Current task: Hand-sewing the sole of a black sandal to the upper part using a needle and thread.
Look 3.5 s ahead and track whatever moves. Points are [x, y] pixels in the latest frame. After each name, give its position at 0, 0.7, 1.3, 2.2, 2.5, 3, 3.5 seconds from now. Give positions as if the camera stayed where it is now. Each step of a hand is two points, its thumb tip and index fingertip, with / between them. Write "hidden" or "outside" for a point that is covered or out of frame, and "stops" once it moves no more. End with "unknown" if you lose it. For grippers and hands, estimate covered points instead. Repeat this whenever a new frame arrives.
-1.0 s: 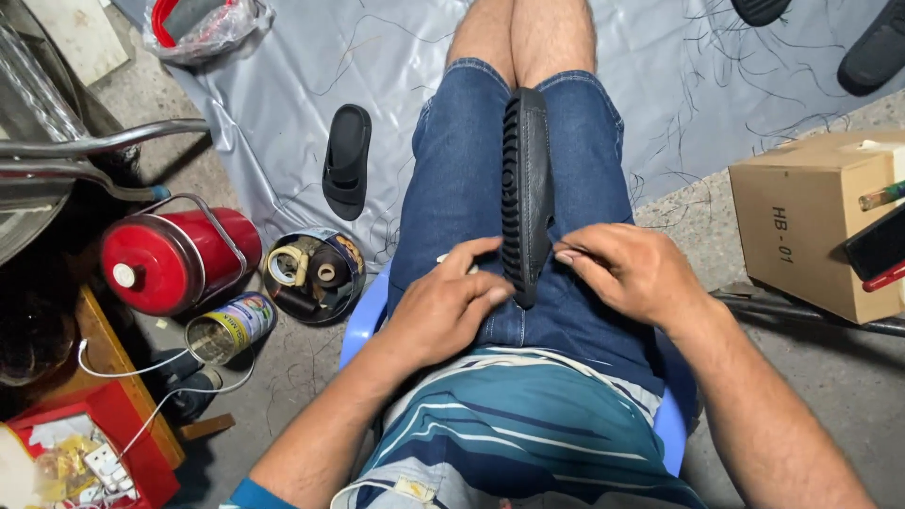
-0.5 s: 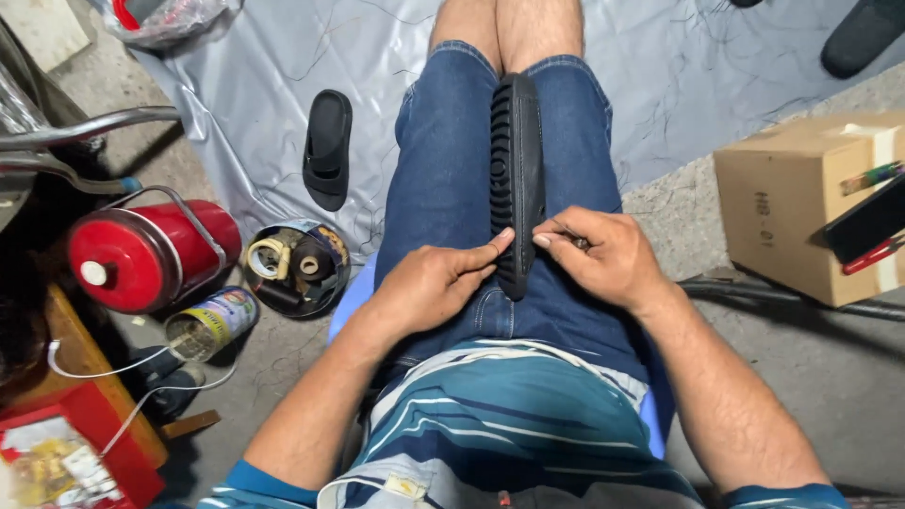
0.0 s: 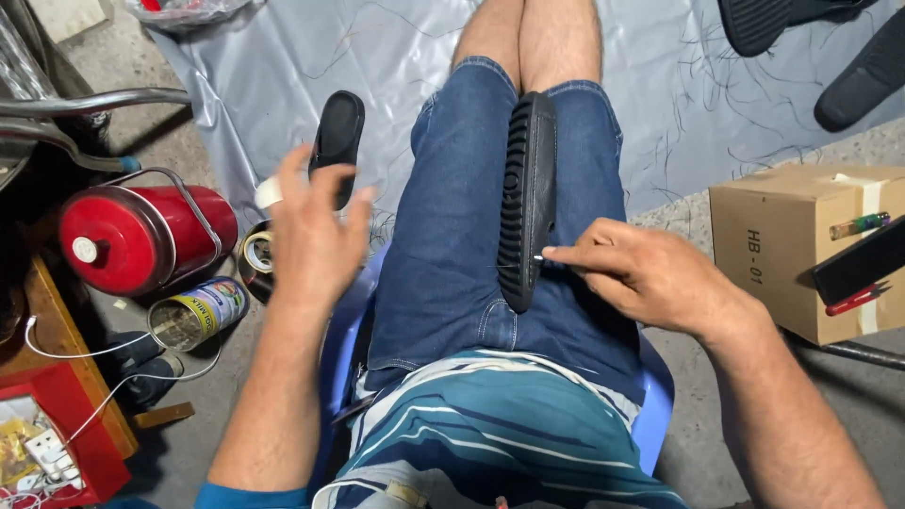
sewing awl needle: [542, 257] hidden hidden hidden hidden hidden [573, 266]
left hand: [376, 199]/[364, 183] [519, 281]/[522, 214] [531, 281]/[527, 214] [495, 290]/[504, 292] [502, 258]/[510, 234] [537, 278]/[545, 231] [530, 261]/[535, 254]
right hand: [590, 274]/[546, 255] [580, 266]/[540, 255] [574, 272]/[544, 255] [554, 270]/[535, 250] [556, 273]/[536, 250] [648, 272]/[595, 234] [558, 266]/[557, 268]

